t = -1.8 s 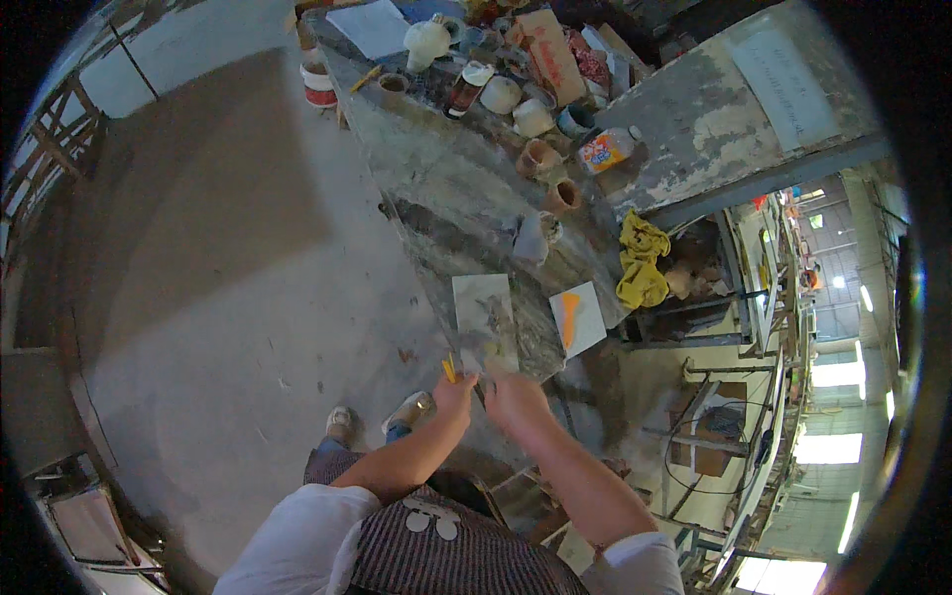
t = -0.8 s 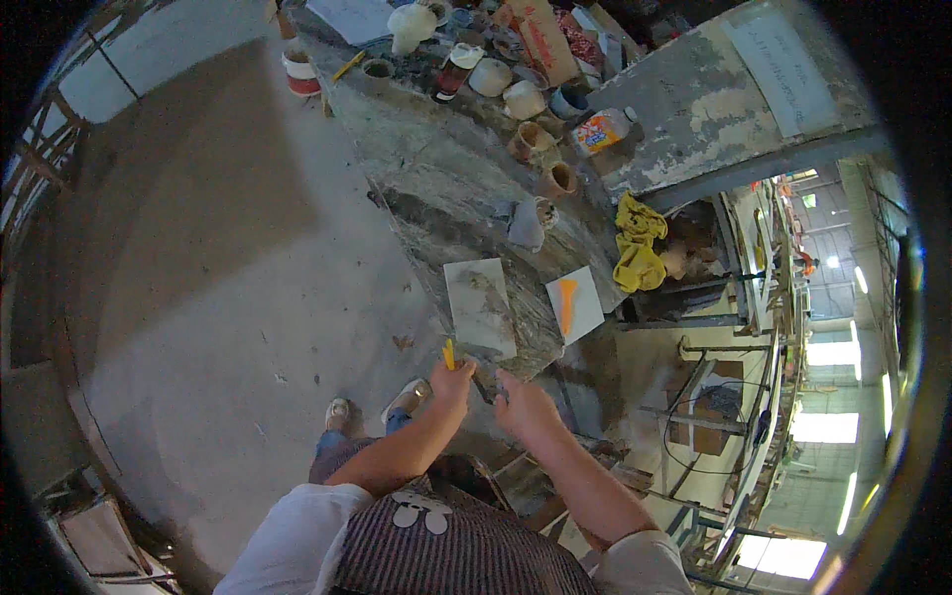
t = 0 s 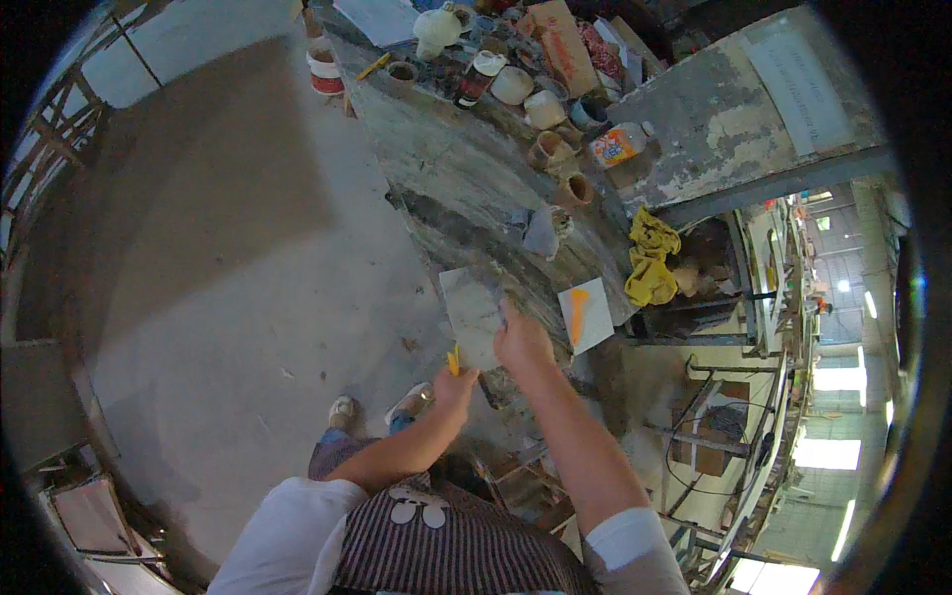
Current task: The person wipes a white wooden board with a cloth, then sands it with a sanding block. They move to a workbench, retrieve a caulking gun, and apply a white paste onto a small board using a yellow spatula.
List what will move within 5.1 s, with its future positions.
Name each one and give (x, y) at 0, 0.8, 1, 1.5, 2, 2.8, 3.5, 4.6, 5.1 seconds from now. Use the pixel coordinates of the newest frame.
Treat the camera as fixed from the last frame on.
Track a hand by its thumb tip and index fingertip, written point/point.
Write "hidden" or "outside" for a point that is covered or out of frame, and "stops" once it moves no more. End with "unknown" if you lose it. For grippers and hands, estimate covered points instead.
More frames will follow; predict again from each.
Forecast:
metal putty knife: (494, 296) (503, 350) (509, 332) (500, 358) (499, 302) (510, 310) (496, 399) (476, 368) (558, 414)
yellow plastic spatulas: (454, 361) (454, 351) (454, 356) (449, 351) (454, 355) (450, 358) (441, 364) (427, 367) (414, 357)
left hand: (474, 367)/(468, 368) (473, 362)/(467, 356) (475, 363)/(466, 359) (472, 361)/(465, 357) (473, 363)/(466, 360) (471, 367)/(463, 365) (464, 375)/(456, 370) (453, 372)/(444, 374) (439, 370)/(429, 374)
right hand: (500, 335)/(503, 311) (506, 377)/(511, 350) (513, 370)/(517, 343) (513, 363)/(509, 337) (510, 341)/(506, 315) (518, 351)/(518, 325) (505, 434)/(506, 402) (496, 395)/(484, 358) (564, 413)/(558, 396)

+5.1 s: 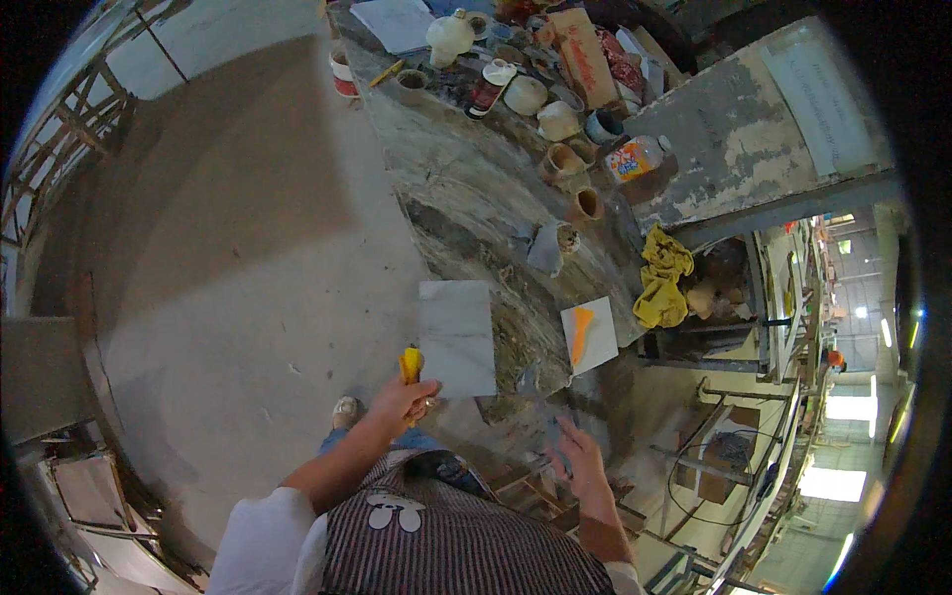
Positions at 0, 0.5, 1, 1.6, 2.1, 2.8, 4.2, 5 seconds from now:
white marble board: (457, 338) (415, 344) (324, 372) (280, 399) (265, 382) (283, 421) (473, 302) (473, 302)
metal putty knife: (552, 437) (523, 448) (419, 446) (383, 391) (385, 448) (491, 262) (524, 384) (524, 384)
yellow plastic spatulas: (411, 367) (356, 371) (276, 402) (230, 425) (227, 416) (227, 440) (473, 399) (573, 462)
left hand: (434, 382)/(424, 386) (382, 390)/(371, 388) (300, 423)/(294, 419) (254, 439)/(249, 435) (251, 434)/(243, 421) (250, 458)/(243, 449) (493, 429)/(496, 411) (482, 330)/(475, 293)
right hand: (557, 437)/(554, 419) (526, 461)/(525, 435) (448, 449)/(439, 422) (418, 426)/(410, 399) (413, 458)/(404, 428) (512, 285)/(511, 267) (486, 442)/(481, 421) (559, 476)/(552, 476)

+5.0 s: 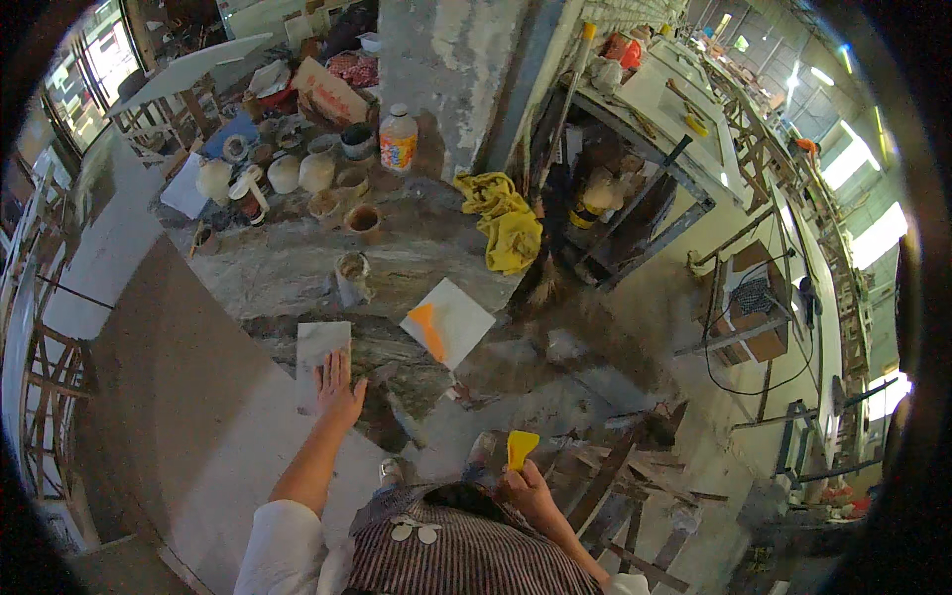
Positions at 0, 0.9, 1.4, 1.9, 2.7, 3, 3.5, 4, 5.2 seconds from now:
yellow plastic spatulas: (519, 449) (610, 261) (571, 168) (584, 191) (632, 293) (573, 435) (357, 343) (301, 332) (301, 332)
blue caulking gun: hidden (575, 133) (575, 133) (584, 151) (652, 252) hidden (330, 524) (228, 413) (247, 419)
translucent plastic cup: (353, 278) (353, 278) (353, 278) (353, 278) (353, 278) (353, 278) (353, 278) (353, 278) (364, 302)
left hand: (362, 380)/(341, 353) (460, 383)/(471, 392) (405, 378)/(409, 377) (467, 375)/(469, 385) (562, 355)/(555, 351) (493, 435)/(473, 407) (418, 557)/(384, 544) (322, 511)/(314, 485) (341, 509)/(333, 487)
right hand: (508, 471)/(505, 473) (551, 316)/(552, 326) (543, 199)/(544, 206) (559, 229)/(559, 232) (584, 351)/(580, 353) (514, 409)/(487, 410) (379, 365)/(372, 348) (376, 324)/(389, 290) (403, 303)/(364, 285)

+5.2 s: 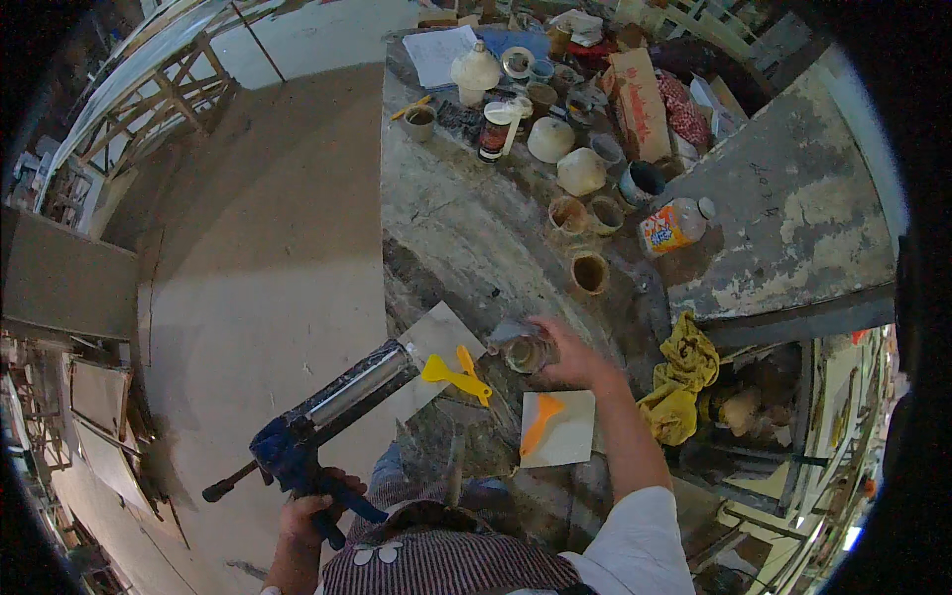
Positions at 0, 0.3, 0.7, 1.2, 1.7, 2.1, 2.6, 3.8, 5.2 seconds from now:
blue caulking gun: (321, 419) (324, 418) (317, 430) (317, 436) (313, 440) (311, 439) (312, 431) stops
translucent plastic cup: (522, 348) (525, 353) (550, 360) (454, 376) (443, 386) (441, 390) (439, 382) (437, 373) (608, 331)
left hand: (328, 503)/(337, 473) (321, 500)/(333, 472) (306, 512)/(321, 489) (287, 524)/(305, 502) (282, 528)/(300, 504) (281, 525)/(299, 500) (275, 508)/(289, 493) (273, 506)/(293, 489) (282, 498)/(307, 488)
right hand: (546, 371)/(532, 320) (526, 383)/(535, 322) (528, 389)/(557, 337) (459, 404)/(457, 343) (449, 412)/(441, 350) (453, 415)/(434, 358) (450, 398)/(428, 357) (451, 389)/(435, 345) (586, 346)/(621, 310)

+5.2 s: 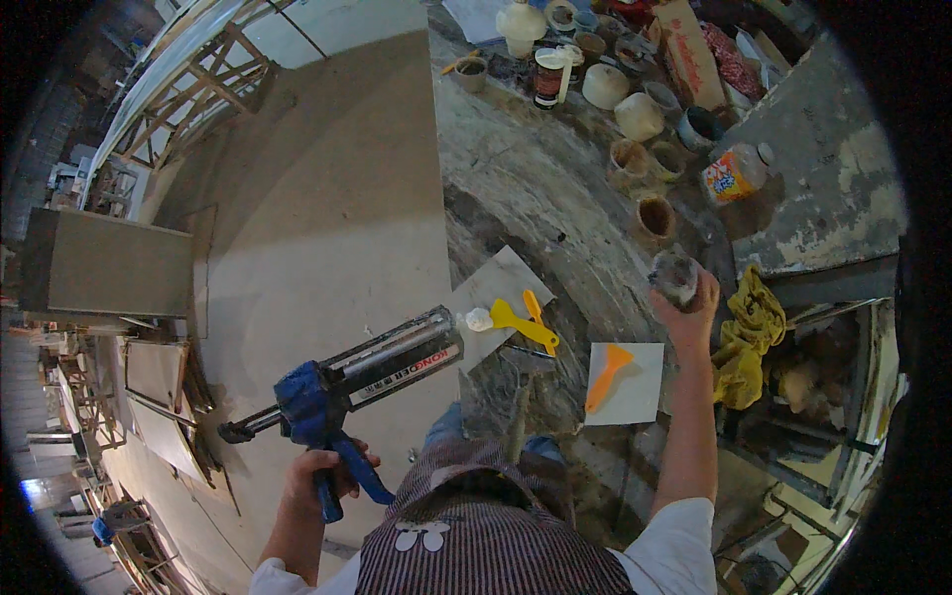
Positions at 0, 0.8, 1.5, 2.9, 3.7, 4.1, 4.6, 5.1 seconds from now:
blue caulking gun: (357, 375) (352, 357) (699, 418) (799, 404) (799, 313) (795, 305) (811, 321) (812, 318)
left hand: (330, 454)/(358, 444) (341, 427)/(343, 411) (621, 478)/(633, 449) (719, 447)/(700, 451) (668, 436)/(655, 438) (662, 438)/(651, 442) (658, 441)/(633, 433) (655, 435)/(642, 437)
right hand: (652, 295)/(686, 257) (671, 379)/(688, 362) (703, 475)/(694, 417) (781, 386)/(788, 390) (780, 309)/(799, 323) (773, 307)/(790, 324) (796, 313)/(813, 324) (795, 308)/(810, 331)

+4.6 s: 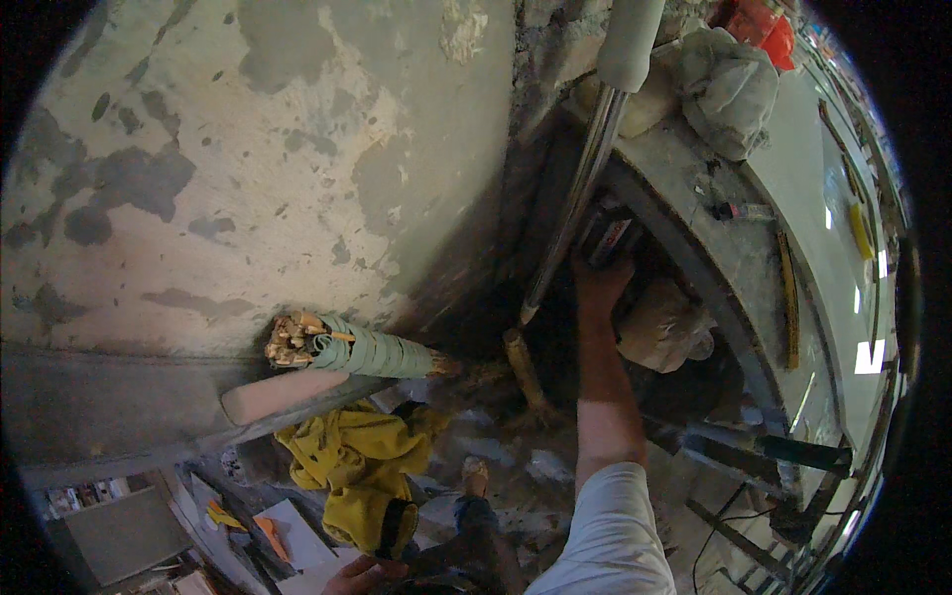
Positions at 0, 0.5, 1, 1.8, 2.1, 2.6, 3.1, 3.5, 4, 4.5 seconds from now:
left hand: (377, 567)/(377, 554) (371, 563)/(382, 557) (375, 568)/(386, 560) outside/(397, 582) outside outside outside outside outside (193, 554)/(208, 563)
right hand: (575, 249)/(623, 232) (560, 249)/(621, 247) (555, 251)/(616, 251) (463, 575)/(457, 551) outside/(457, 588) (411, 593)/(413, 581) outside outside outside/(231, 578) (257, 538)/(255, 525)

